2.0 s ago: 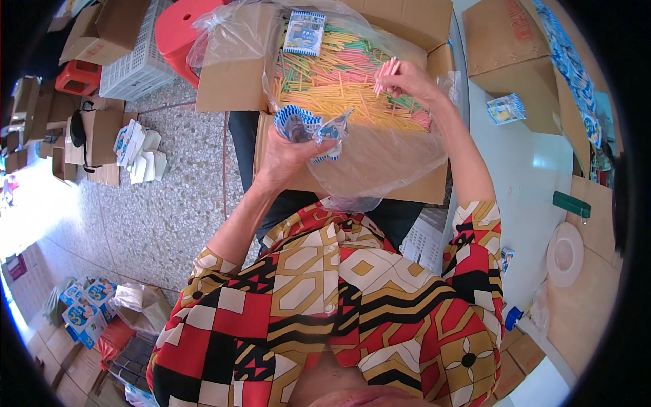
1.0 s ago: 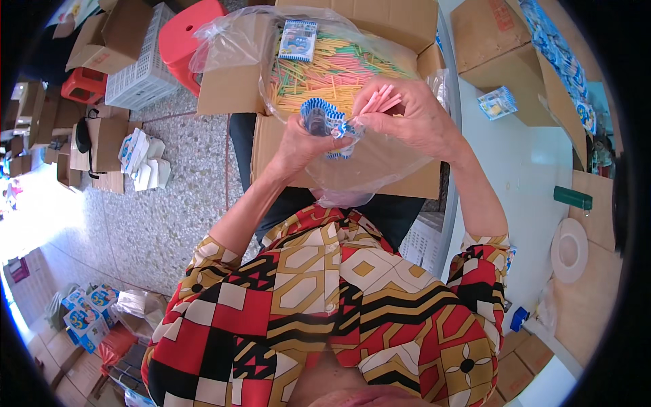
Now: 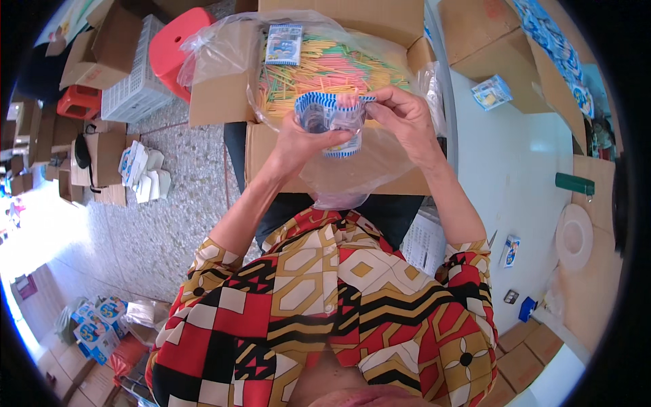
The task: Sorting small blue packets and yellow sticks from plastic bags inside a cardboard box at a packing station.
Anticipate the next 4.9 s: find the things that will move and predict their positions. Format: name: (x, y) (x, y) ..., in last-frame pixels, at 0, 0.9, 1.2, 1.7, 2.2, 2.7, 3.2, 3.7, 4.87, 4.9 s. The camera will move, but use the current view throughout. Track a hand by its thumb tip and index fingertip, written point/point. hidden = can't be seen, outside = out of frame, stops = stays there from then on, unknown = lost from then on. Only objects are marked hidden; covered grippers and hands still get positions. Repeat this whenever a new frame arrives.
stack of empty blue-striped packets: (315, 114) (358, 118) (343, 113) (313, 119) (289, 127) (280, 126) (283, 140) (257, 130) (265, 135) (265, 136)
small blue-striped packet: (346, 122) (495, 99) stops
small blue-striped packet: hidden hidden hidden (330, 136) (312, 141) (311, 134) (306, 143) (289, 136) (298, 142) (298, 142)
left hand: (348, 135)/(343, 109) (375, 121)/(374, 115) (361, 120)/(360, 110) (336, 134)/(334, 115) (317, 143)/(311, 123) (311, 143)/(303, 125) (312, 156)/(304, 142) (293, 144)/(282, 123) (299, 150)/(289, 128) (299, 150)/(289, 128)
right hand: (371, 109)/(362, 101) (511, 106)/(513, 101) (484, 92)/(486, 84) (343, 123)/(349, 113) (325, 134)/(326, 121) (324, 136)/(319, 119) (320, 155)/(321, 147) (339, 77)/(339, 73) (341, 71)/(344, 71) (344, 70)/(346, 70)

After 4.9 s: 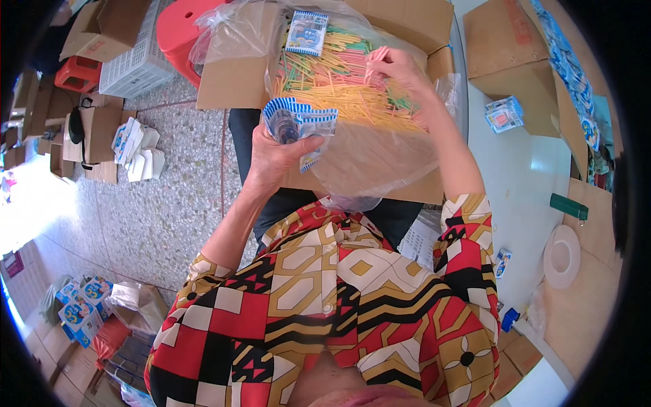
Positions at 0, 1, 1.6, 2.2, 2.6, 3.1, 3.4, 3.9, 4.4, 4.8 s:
stack of empty blue-striped packets: (284, 121) (331, 121) (320, 116) (347, 110) (381, 118) (422, 139) (434, 138) (431, 153) (379, 125) (360, 126)
bunch of pink sticks: (373, 65) (397, 110) (374, 117) (395, 110) (479, 136) (520, 138) (525, 138) (525, 138) hidden hidden
small blue-striped packet: (318, 132) (350, 127) (348, 126) (362, 123) (441, 121) (494, 123) (497, 116) stops
left hand: (320, 140)/(311, 116) (354, 143)/(349, 126) (353, 141)/(347, 117) (377, 139)/(374, 111) (392, 121)/(387, 102) (430, 138)/(428, 125) (441, 140)/(438, 123) (445, 160)/(446, 144) (389, 138)/(393, 121) (367, 126)/(375, 114)
right hand: (368, 64)/(370, 65) (384, 124)/(382, 118) (392, 122)/(380, 93) (415, 129)/(416, 121) (499, 138)/(504, 133) (531, 139)/(533, 138) (537, 146)/(542, 145) (454, 169)/(464, 153) (398, 140)/(404, 141) (389, 123)/(401, 118)

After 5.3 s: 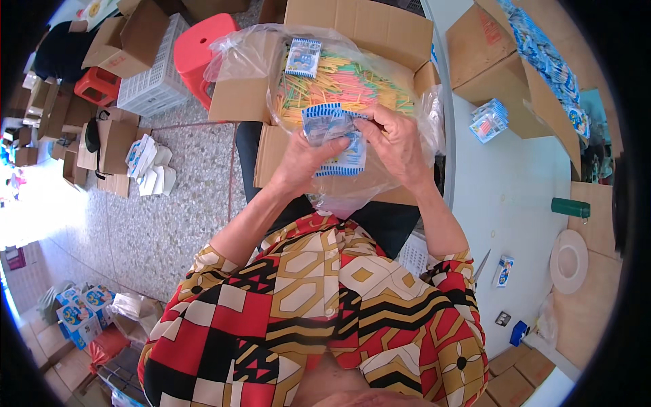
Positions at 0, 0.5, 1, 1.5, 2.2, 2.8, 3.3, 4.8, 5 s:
stack of empty blue-striped packets: (331, 134) (325, 133) (321, 136) (323, 138) (318, 141) (312, 155) (286, 148) (269, 119) (265, 122)
bunch of yellow sticks: hidden hidden hidden hidden hidden hidden hidden (339, 83) (347, 103)
small blue-striped packet: (344, 144) (345, 142) (346, 142) (348, 144) (344, 146) (336, 161) (315, 148) (298, 119) (295, 124)
left hand: (345, 141)/(347, 124) (345, 149)/(341, 127) (342, 152)/(339, 131) (342, 156)/(339, 133) (342, 160)/(337, 139) (332, 172)/(328, 156) (309, 160)/(305, 145) (296, 130)/(289, 111) (293, 136)/(288, 117)
right hand: (357, 124)/(358, 116) (354, 136)/(357, 121) (361, 142)/(366, 120) (361, 139)/(368, 125) (363, 149)/(361, 127) (352, 166)/(353, 151) (337, 126)/(336, 122) (328, 92)/(331, 90) (340, 107)/(340, 108)

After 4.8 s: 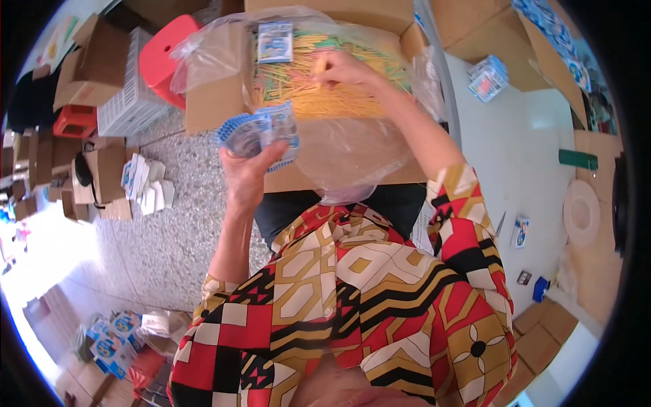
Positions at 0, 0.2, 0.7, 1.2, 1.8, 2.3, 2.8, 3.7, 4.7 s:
stack of empty blue-striped packets: (247, 136) (244, 140) (271, 125) (289, 125) (289, 127) (296, 124) (292, 121) (361, 122) (352, 114)
bunch of yellow sticks: (321, 67) (335, 90) (359, 51) (345, 81) (341, 90) (337, 107) (329, 101) (480, 111) hidden
small blue-striped packet: (282, 128) (278, 136) (307, 122) (325, 127) (327, 131) (335, 125) (334, 123) (489, 104) (496, 83)
left hand: (282, 143)/(269, 121) (281, 150)/(270, 128) (303, 140)/(293, 118) (317, 138)/(309, 117) (321, 142)/(312, 118) (330, 141)/(319, 113) (326, 137)/(313, 106) (362, 115)/(362, 105) (361, 117)/(365, 108)
right hand: (311, 79)/(314, 77) (329, 97)/(329, 97) (349, 65)/(344, 61) (334, 103)/(330, 95) (333, 114)/(327, 102) (354, 80)/(322, 80) (355, 92)/(323, 70) (501, 102)/(493, 92) (374, 110)/(383, 104)

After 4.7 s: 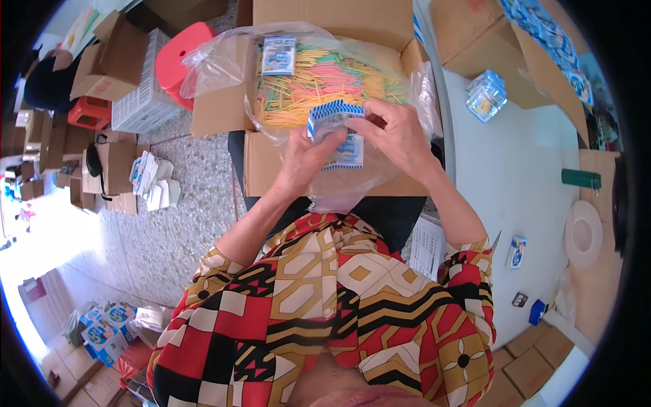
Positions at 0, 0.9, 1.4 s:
stack of empty blue-striped packets: (335, 130) (305, 134) (291, 134)
small blue-striped packet: (344, 142) (326, 141) (323, 141)
left hand: (341, 133)/(347, 125) (320, 142)/(321, 126) (315, 147)/(309, 128)
right hand: (354, 127)/(363, 121) (339, 126)/(337, 116) (341, 145)/(335, 127)

